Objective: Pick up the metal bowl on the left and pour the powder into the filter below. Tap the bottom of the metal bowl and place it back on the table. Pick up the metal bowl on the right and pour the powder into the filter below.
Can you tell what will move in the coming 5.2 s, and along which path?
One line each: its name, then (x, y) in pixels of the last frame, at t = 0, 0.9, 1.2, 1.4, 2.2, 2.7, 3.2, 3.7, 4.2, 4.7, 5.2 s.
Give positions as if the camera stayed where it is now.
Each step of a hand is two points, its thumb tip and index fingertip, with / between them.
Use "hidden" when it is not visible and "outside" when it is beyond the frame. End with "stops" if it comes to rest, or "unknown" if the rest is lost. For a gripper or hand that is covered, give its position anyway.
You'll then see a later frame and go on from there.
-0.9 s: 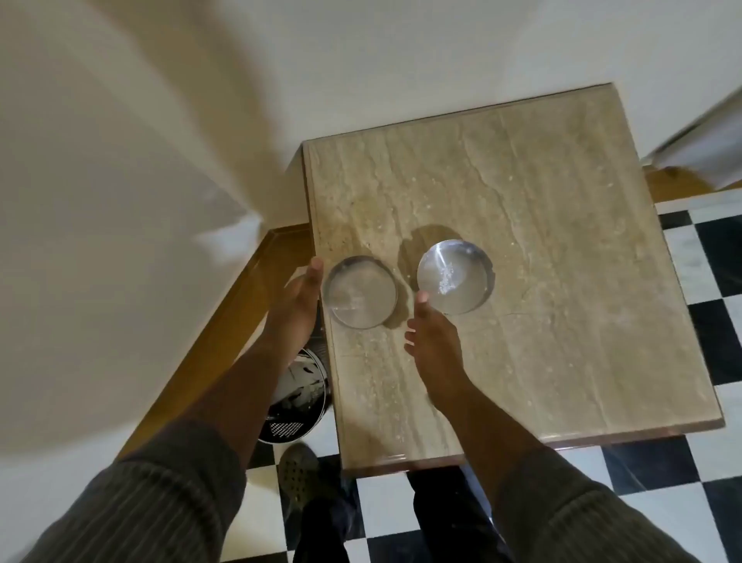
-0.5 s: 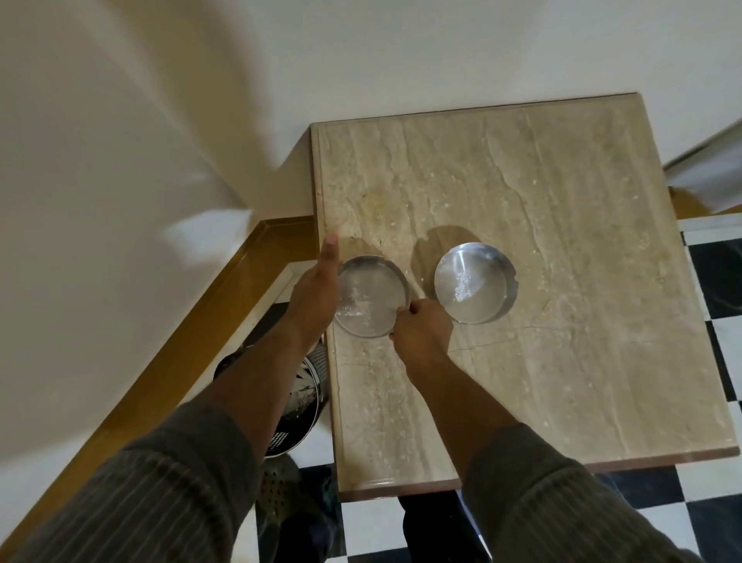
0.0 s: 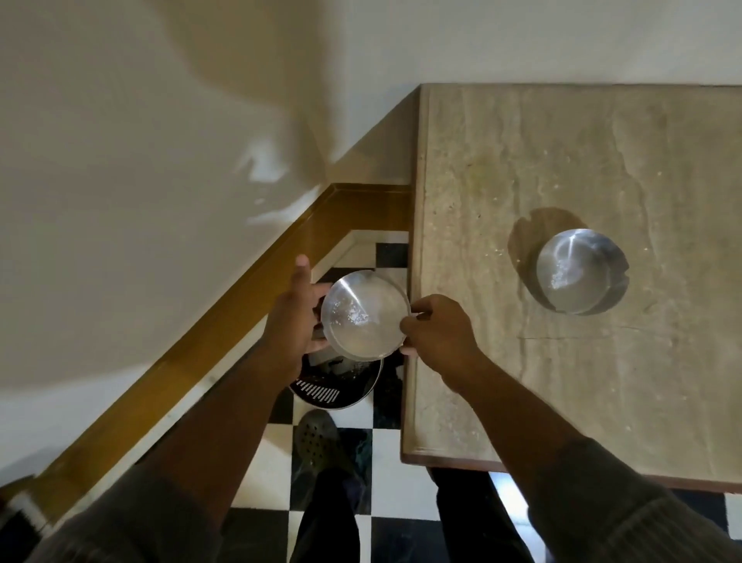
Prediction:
round steel bowl: (366, 315) (322, 359) (325, 359) (326, 329) (324, 343) (326, 351) (332, 306) (471, 274) (482, 269) stops
left hand: (297, 264)/(338, 290) (323, 392)/(325, 336) (328, 397)/(307, 313) (332, 368)/(298, 296) (334, 382)/(301, 307) (264, 333)/(304, 340) (266, 270)/(306, 282) (443, 215)/(464, 246) (476, 225)/(485, 240) (603, 192)/(554, 243) (660, 200)/(603, 248)
right hand: (398, 327)/(402, 313) (334, 400)/(326, 348) (305, 400)/(328, 297) (316, 429)/(316, 337) (347, 372)/(332, 343) (355, 345)/(355, 354) (372, 305)/(363, 314) (508, 295)/(499, 299) (508, 291)/(509, 282) (611, 306)/(595, 327) (615, 312)/(620, 306)

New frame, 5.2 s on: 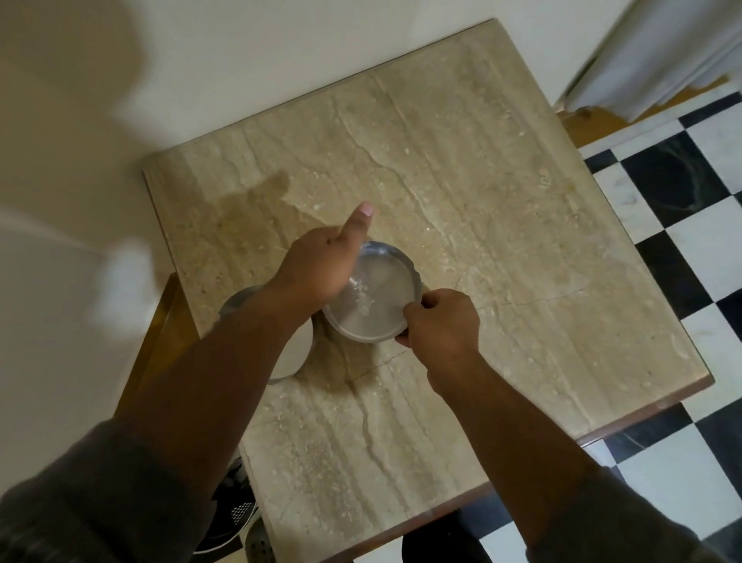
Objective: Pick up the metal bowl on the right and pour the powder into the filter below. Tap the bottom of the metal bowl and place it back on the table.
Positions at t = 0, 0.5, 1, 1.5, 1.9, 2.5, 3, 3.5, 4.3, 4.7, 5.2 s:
round steel bowl: (372, 291) (232, 356) (99, 491) (126, 517) (161, 504) (165, 490) (168, 491) (142, 514) (137, 482) (205, 363) (371, 296)
left hand: (364, 196)/(355, 262) (77, 312)/(180, 324) outside/(31, 491) (47, 512)/(102, 509) outside/(163, 447) (173, 552)/(112, 459) (176, 554)/(115, 466) (66, 537)/(98, 482) outside/(58, 501) (5, 371)/(124, 370) (301, 273)/(335, 282)
right hand: (414, 314)/(405, 312) (302, 349)/(290, 356) (153, 476)/(134, 486) (136, 521)/(124, 510) (183, 536)/(151, 511) outside/(133, 521) outside/(135, 505) (170, 527)/(152, 490) (187, 462)/(194, 471) (277, 355)/(277, 372) (431, 289)/(419, 301)

